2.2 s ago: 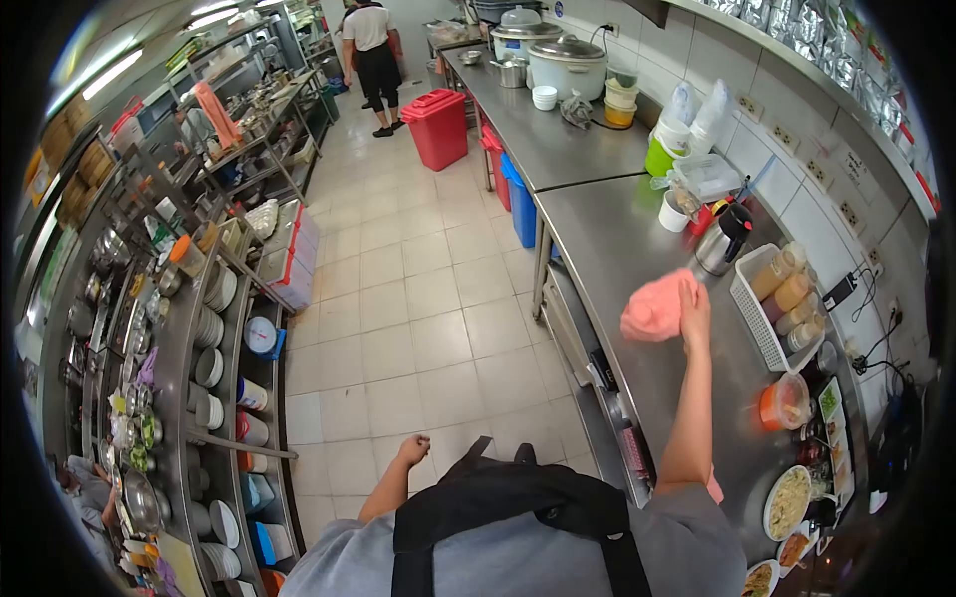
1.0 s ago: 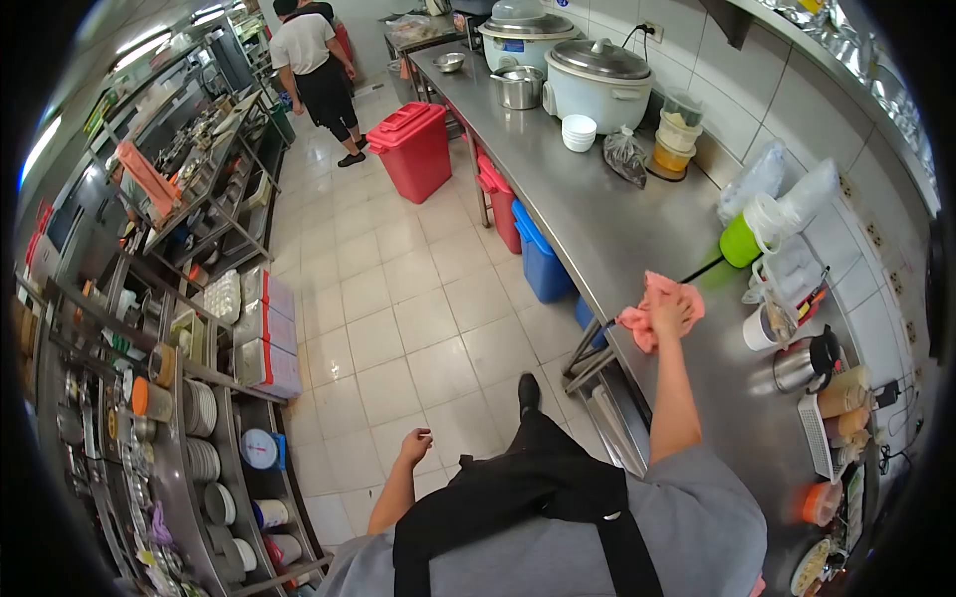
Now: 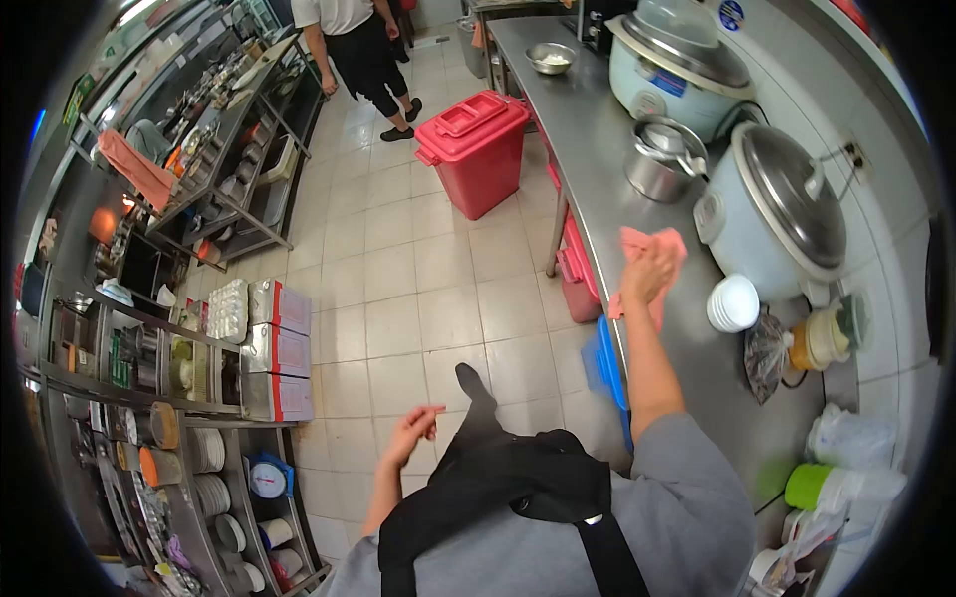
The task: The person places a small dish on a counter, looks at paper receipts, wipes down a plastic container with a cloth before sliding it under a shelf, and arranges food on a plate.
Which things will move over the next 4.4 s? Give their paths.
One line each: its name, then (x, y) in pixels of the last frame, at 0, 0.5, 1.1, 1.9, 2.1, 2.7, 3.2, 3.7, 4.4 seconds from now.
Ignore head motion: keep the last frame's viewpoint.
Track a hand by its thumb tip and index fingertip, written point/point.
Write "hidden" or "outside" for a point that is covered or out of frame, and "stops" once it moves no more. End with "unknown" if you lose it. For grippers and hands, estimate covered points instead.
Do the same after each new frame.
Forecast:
pink cleaning cloth: (648, 261) (647, 249) (655, 238) (468, 158) (478, 139) (508, 160) (492, 152) (508, 155) (511, 149)
red lidded bin labelled Vetsin: (476, 152) (476, 152) (476, 152) (476, 152) (475, 153) (472, 148) (469, 140) stops
left hand: (433, 413)/(442, 410) (168, 153)/(182, 102) (266, 13)/(265, 2) (424, 119)/(427, 118) (433, 122)/(432, 122) (426, 118)/(431, 120) (422, 117)/(428, 120) (416, 105)/(420, 106) (422, 108)/(425, 112)
right hand: (634, 249)/(650, 236) (641, 233)/(657, 234) (655, 226)/(670, 232) (487, 147)/(487, 149) (478, 142)/(486, 140) (503, 166)/(509, 163) (488, 155)/(493, 152) (509, 155)/(510, 153) (510, 148)/(514, 143)

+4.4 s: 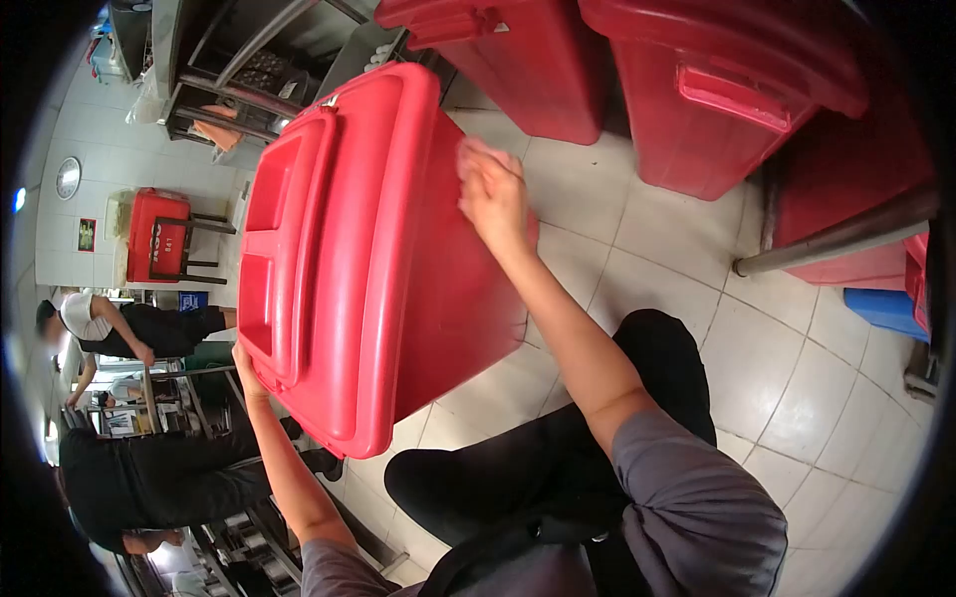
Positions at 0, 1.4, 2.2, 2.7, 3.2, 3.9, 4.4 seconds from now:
pink cleaning cloth: (478, 167) (477, 162) (445, 165) (448, 270) (507, 336) (526, 293) (528, 282)
red lidded bin labelled Vetsin: (373, 261) (369, 259) (366, 254) (373, 249) (372, 255) (368, 245) (373, 239)
left hand: (237, 340)/(258, 329) (239, 336)/(254, 322) (242, 340)/(259, 326) (240, 339)/(256, 323) (238, 334)/(251, 318) (322, 375)/(339, 344) (330, 368)/(342, 338)
right hand: (473, 170)/(465, 148) (469, 145)/(466, 143) (446, 159)/(441, 143) (469, 283)/(474, 255) (506, 325)/(502, 312) (516, 278)/(521, 258) (515, 253)/(508, 242)

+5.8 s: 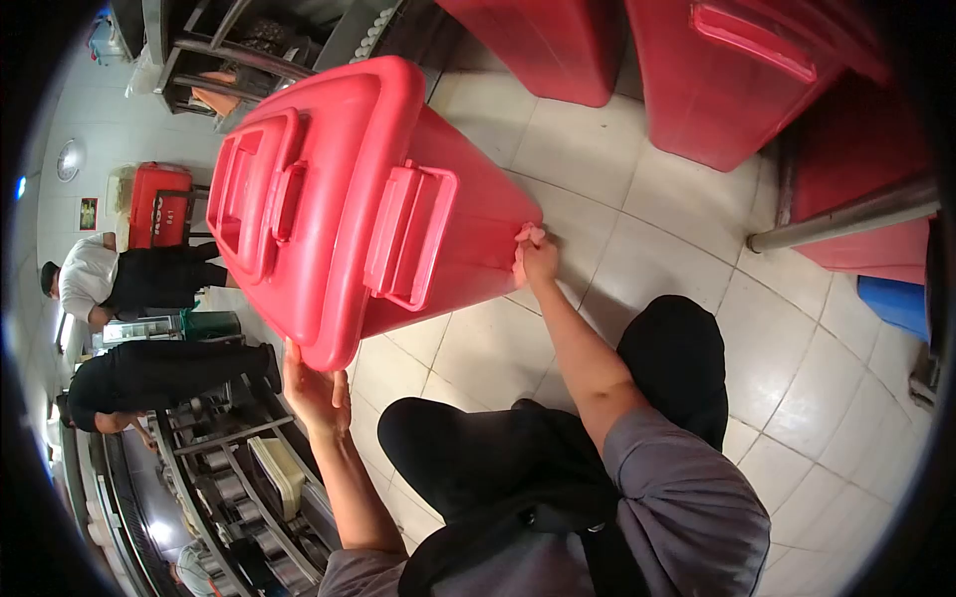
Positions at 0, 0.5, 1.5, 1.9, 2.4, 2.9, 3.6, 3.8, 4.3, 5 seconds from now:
pink cleaning cloth: (526, 249) (521, 215) (409, 145) (312, 172) (241, 365) (423, 63) (514, 290) (421, 180) (422, 171) (530, 264)
red lidded bin labelled Vetsin: (361, 213) (351, 214) (280, 268) (299, 246) (290, 222) (327, 256) (358, 237) (354, 238) (354, 251) (361, 259)
left hand: (286, 343)/(302, 319) (288, 345)/(304, 322) (328, 381)/(347, 350) (248, 332)/(265, 314) (299, 386)/(308, 367) (389, 516)/(420, 504) (239, 337)/(259, 321) (245, 338)/(262, 328) (240, 335)/(249, 325) (253, 341)/(246, 323)
right hand: (523, 236)/(514, 236) (526, 189)/(513, 189) (477, 167)/(408, 131) (352, 175)/(302, 147) (256, 363)/(241, 365) (407, 61)/(400, 28) (518, 269)/(502, 263) (433, 218)/(424, 190) (437, 214)/(434, 181) (527, 227)/(526, 213)

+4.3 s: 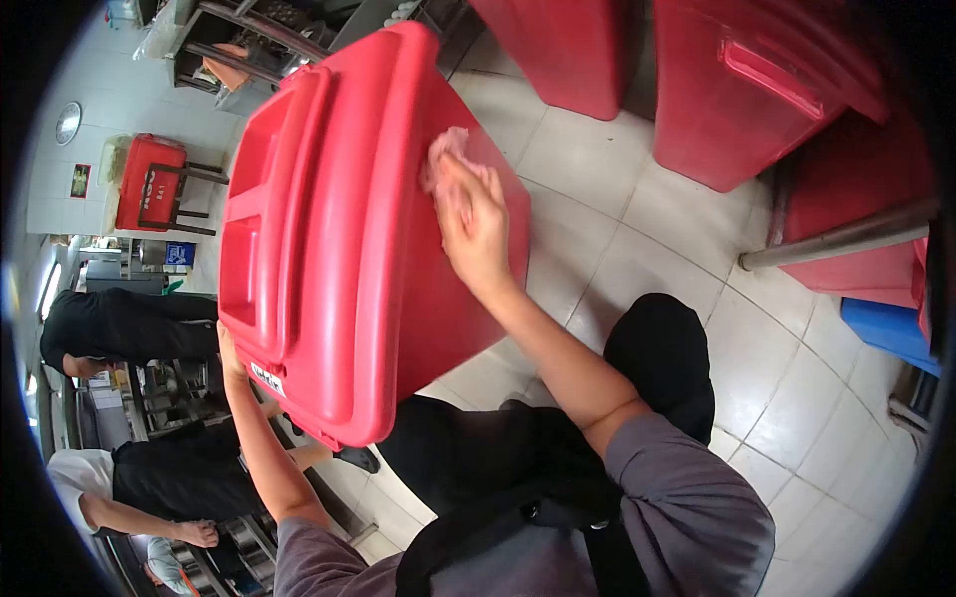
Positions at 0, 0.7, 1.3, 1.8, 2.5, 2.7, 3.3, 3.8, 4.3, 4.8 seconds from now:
pink cleaning cloth: (451, 161) (529, 266) (529, 228) (462, 303) (533, 168) (536, 284) (460, 319) (520, 286) (523, 288) (509, 307)
red lidded bin labelled Vetsin: (358, 239) (363, 247) (361, 247) (328, 261) (375, 229) (375, 227) (374, 223) (371, 233) (365, 236) (360, 243)
left hand: (233, 316)/(243, 306) (246, 323)/(239, 304) (239, 318)/(241, 304) (245, 346)/(262, 325) (307, 355)/(332, 322) (309, 353)/(335, 318) (317, 352)/(347, 313) (317, 353)/(341, 317) (313, 354)/(345, 317) (312, 358)/(348, 321)
right hand: (462, 205)/(463, 172) (529, 230)/(529, 216) (526, 200)/(521, 189) (450, 275)/(428, 259) (519, 210)/(524, 186) (523, 258)/(527, 241) (469, 346)/(472, 307) (521, 286)/(522, 254) (514, 283)/(512, 267) (497, 320)/(497, 298)

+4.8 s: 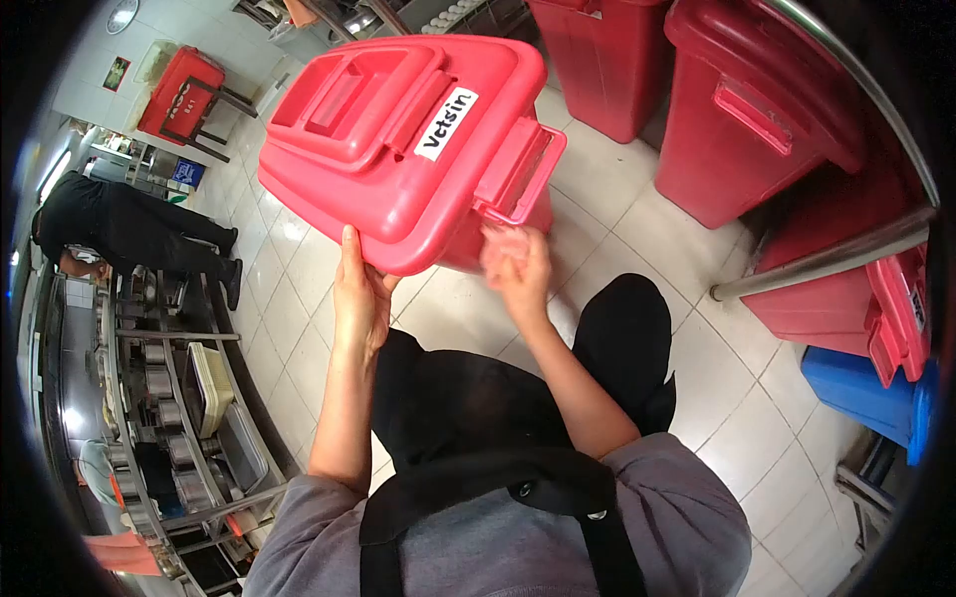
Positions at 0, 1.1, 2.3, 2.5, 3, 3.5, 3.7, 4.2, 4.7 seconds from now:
pink cleaning cloth: (505, 251) (498, 263) (483, 252) (514, 244) (479, 249) (574, 194) (427, 156) (445, 176) (761, 91)
red lidded bin labelled Vetsin: (411, 155) (377, 161) (347, 176) (348, 174) (353, 172) (353, 173) (349, 166) (352, 167) (383, 148)
left hand: (342, 230)/(375, 218) (341, 231)/(378, 217) (342, 232)/(375, 229) (341, 232)/(374, 228) (342, 232)/(375, 223) (342, 232)/(373, 222) (340, 234)/(373, 221) (344, 232)/(372, 225) (276, 242)/(293, 226)
right hand: (492, 259)/(497, 240) (494, 247)/(500, 236) (479, 236)/(487, 225) (509, 232)/(518, 217) (466, 238)/(481, 227) (573, 174)/(576, 168) (445, 178)/(444, 162) (446, 209)/(441, 198) (773, 34)/(759, 25)

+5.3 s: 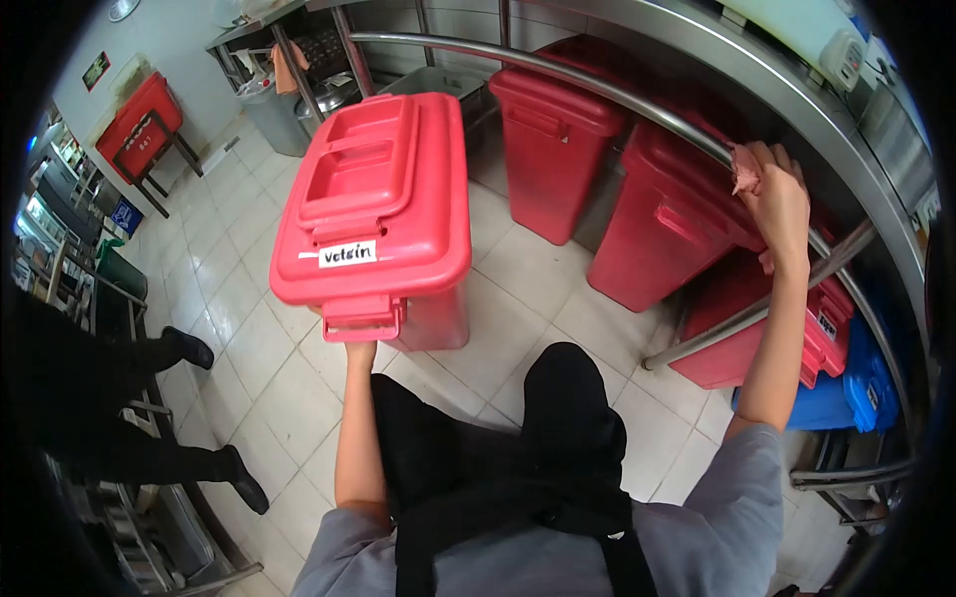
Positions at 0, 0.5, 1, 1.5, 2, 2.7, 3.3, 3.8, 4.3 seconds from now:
pink cleaning cloth: (748, 179) (740, 176) (735, 179) (735, 180) (736, 183) (743, 186) (760, 232) (753, 185) (703, 208)
red lidded bin labelled Vetsin: (376, 216) (411, 164) (431, 128) (461, 105) (480, 103) stops
red lidded bin: (672, 216) (672, 216) (672, 216) (672, 216) (672, 216) (673, 232) (646, 275) (624, 267) (631, 254)
left hand: (382, 305)/(356, 281) (399, 230)/(381, 206) (428, 154)/(409, 152) (481, 118)/(462, 109) (577, 165)/(582, 172) (644, 176)/(650, 185) (503, 251)/(527, 241) (483, 263)/(498, 258) (489, 261)/(501, 264)
right hand: (741, 188)/(754, 151) (739, 172)/(743, 141) (734, 165)/(740, 138) (730, 163)/(740, 145) (723, 166)/(739, 145) (719, 163)/(740, 147) (739, 140)/(739, 152) (763, 145)/(752, 150) (720, 218)/(715, 204)

